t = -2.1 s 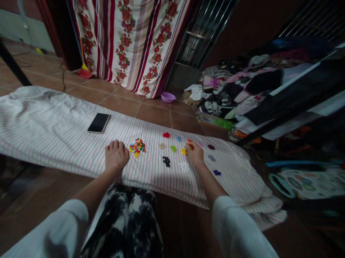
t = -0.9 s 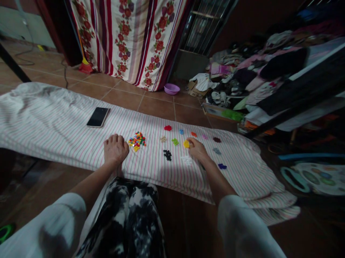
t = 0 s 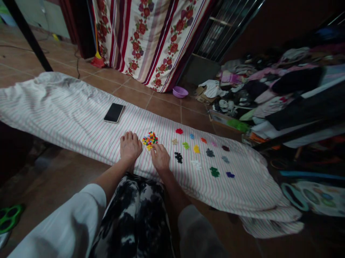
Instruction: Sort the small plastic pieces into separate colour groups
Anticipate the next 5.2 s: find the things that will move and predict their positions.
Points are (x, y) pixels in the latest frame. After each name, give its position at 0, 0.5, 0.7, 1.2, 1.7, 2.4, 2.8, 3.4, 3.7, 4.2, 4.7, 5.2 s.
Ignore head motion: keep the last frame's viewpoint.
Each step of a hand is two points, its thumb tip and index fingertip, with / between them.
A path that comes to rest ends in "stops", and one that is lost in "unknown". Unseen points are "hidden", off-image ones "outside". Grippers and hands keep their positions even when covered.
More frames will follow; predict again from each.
small yellow plastic piece: (153, 147) (157, 145) (158, 144) (158, 145) (158, 144) (157, 144) (171, 142) (200, 145) (197, 146) hidden hidden hidden
left hand: (139, 140)/(137, 138) (137, 141)/(136, 136) (138, 142)/(137, 137) (140, 143)/(138, 135) (140, 143)/(138, 135) (139, 143)/(139, 138) (140, 143)/(138, 137) (140, 143)/(138, 136) (140, 143)/(139, 137) (146, 150)/(142, 137) (156, 147)/(154, 133) (161, 145)/(162, 139)
right hand: (153, 148)/(151, 146) (157, 147)/(156, 146) (159, 146)/(158, 145) (159, 146)/(158, 145) (159, 147)/(158, 146) (158, 147)/(157, 146) (173, 144)/(172, 142) (203, 147)/(199, 144) (200, 148)/(196, 146) (188, 145)/(183, 139) (162, 149)/(160, 138) (164, 147)/(162, 139)

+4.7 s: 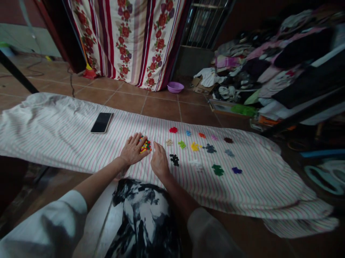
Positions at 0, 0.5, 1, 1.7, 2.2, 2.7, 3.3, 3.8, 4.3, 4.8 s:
pile of mixed-colour plastic pieces: (145, 146) (147, 146) (148, 145) (152, 149) (150, 145) (148, 145) (153, 144) (149, 143) (149, 142) (149, 138)
left hand: (149, 152)/(146, 138) (154, 149)/(155, 142) (146, 158)/(149, 147) (151, 144)/(153, 137) (146, 146)/(151, 137) (146, 160)/(147, 148) (151, 144)/(153, 137) (145, 160)/(148, 149) (147, 166)/(151, 155) (155, 160)/(160, 149)

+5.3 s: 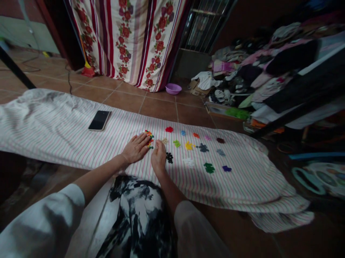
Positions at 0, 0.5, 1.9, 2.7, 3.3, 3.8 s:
left hand: (147, 147)/(150, 140) (151, 140)/(153, 139) (147, 157)/(150, 147) (149, 162)/(152, 151) (139, 158)/(140, 145) (145, 150)/(146, 140)

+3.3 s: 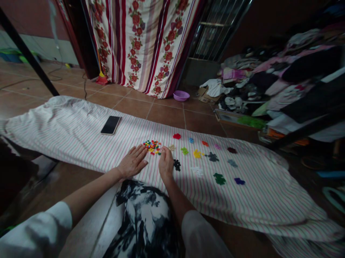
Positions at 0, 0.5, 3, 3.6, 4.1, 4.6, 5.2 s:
left hand: (146, 163)/(148, 150) (152, 156)/(153, 146) (155, 164)/(158, 155) (157, 163)/(160, 153) (157, 165)/(161, 153) (156, 163)/(160, 154) (156, 162)/(160, 152)

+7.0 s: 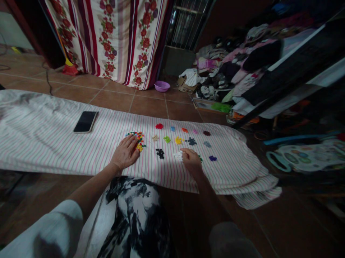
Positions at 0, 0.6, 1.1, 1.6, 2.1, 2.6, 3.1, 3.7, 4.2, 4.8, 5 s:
small white plastic piece: hidden hidden hidden hidden hidden (131, 132) (136, 130) (164, 137) (178, 151) hidden hidden
left hand: (138, 150)/(139, 140) (130, 144)/(132, 138) (130, 144)/(133, 140) (128, 143)/(126, 137) stops
right hand: (185, 154)/(179, 151) (183, 154)/(179, 151) (179, 148)/(175, 146) (137, 135)/(134, 135) (134, 131)/(133, 133) (133, 132)/(133, 131) (137, 130)/(136, 131) (166, 139)/(162, 138) (181, 151)/(177, 151) (175, 154)/(174, 154) (177, 154)/(174, 154)

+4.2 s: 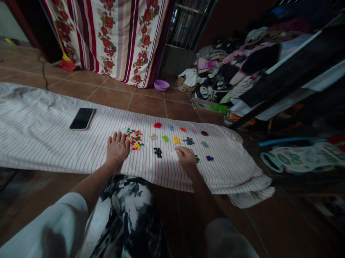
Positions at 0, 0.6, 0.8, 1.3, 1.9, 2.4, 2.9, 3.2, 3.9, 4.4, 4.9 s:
left hand: (128, 141)/(125, 135) (128, 141)/(125, 135) (128, 141)/(125, 135) (128, 140)/(125, 134) (125, 140)/(124, 136) (125, 141)/(125, 137) (126, 142)/(127, 137) (138, 152)/(125, 138) (131, 146)/(128, 136) (133, 149)/(133, 138) (130, 146)/(130, 140)
right hand: (178, 150)/(174, 150) (173, 154)/(171, 153) (174, 154)/(172, 153) (168, 145)/(164, 144) (142, 138)/(137, 137) (146, 143)/(141, 142) (144, 145)/(138, 142) (144, 150)/(140, 142) (145, 151)/(139, 144) (142, 148)/(137, 142) (144, 147)/(140, 144)

